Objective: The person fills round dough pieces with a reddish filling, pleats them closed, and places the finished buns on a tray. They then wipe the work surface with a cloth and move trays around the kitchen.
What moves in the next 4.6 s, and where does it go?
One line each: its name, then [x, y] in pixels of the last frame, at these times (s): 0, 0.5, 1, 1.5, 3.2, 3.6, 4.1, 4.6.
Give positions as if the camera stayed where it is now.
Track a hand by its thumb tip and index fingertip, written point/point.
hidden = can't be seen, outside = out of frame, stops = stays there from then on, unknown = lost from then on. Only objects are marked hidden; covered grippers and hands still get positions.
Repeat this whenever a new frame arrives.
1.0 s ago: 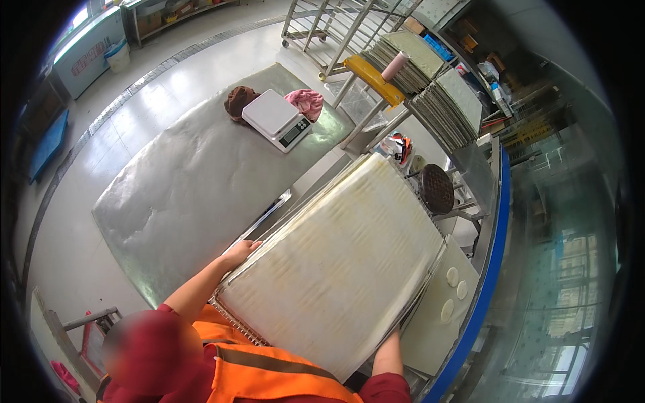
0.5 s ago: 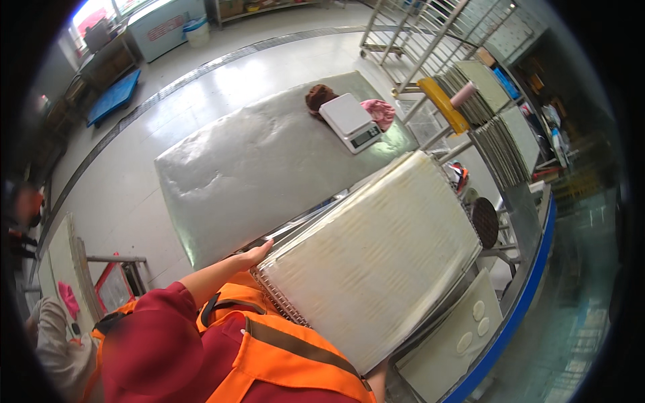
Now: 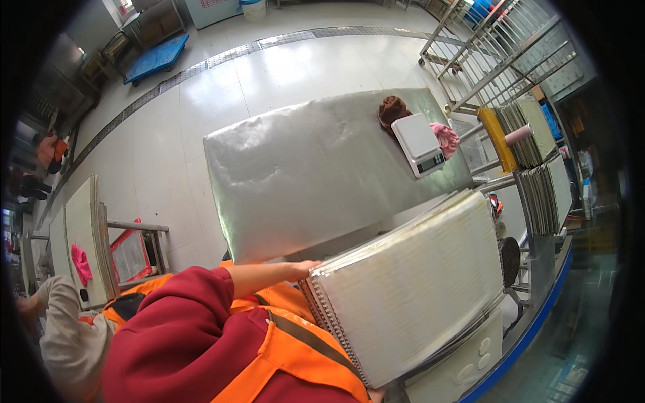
stack of wire trays with white cloth liners: [408, 287] [426, 286] [426, 286] [426, 286] [426, 286] [426, 286] [424, 276] [434, 285]
left hand: [324, 266]/[327, 272] [226, 178]/[237, 188] [202, 79]/[205, 83] [194, 64]/[193, 68] [510, 180]/[495, 176] [505, 294]/[490, 295] [475, 320]/[459, 309] [464, 288]/[451, 304]
right hand: [407, 367]/[405, 363] [429, 314]/[440, 311] [259, 134]/[261, 134] [235, 37]/[235, 37] [405, 163]/[404, 172] [389, 175]/[375, 190] [423, 186]/[413, 203] [469, 267]/[454, 270]

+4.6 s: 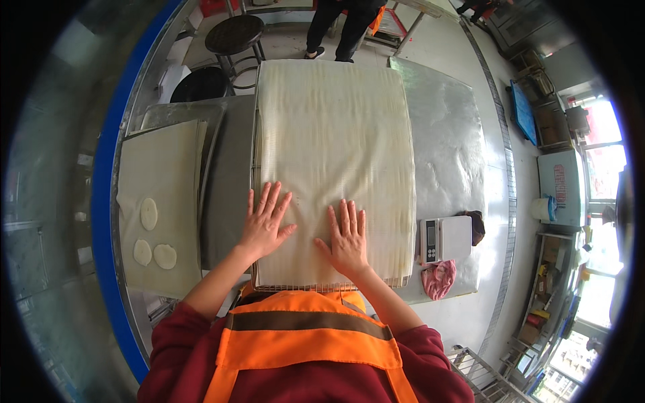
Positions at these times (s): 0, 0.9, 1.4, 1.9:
left hand: [293, 225]/[287, 193] [246, 242]/[261, 239] [247, 254]/[266, 254] [223, 162]/[247, 166]
right hand: [319, 239]/[333, 207] [348, 62]/[353, 73] [344, 70]/[350, 81] [438, 128]/[417, 128]

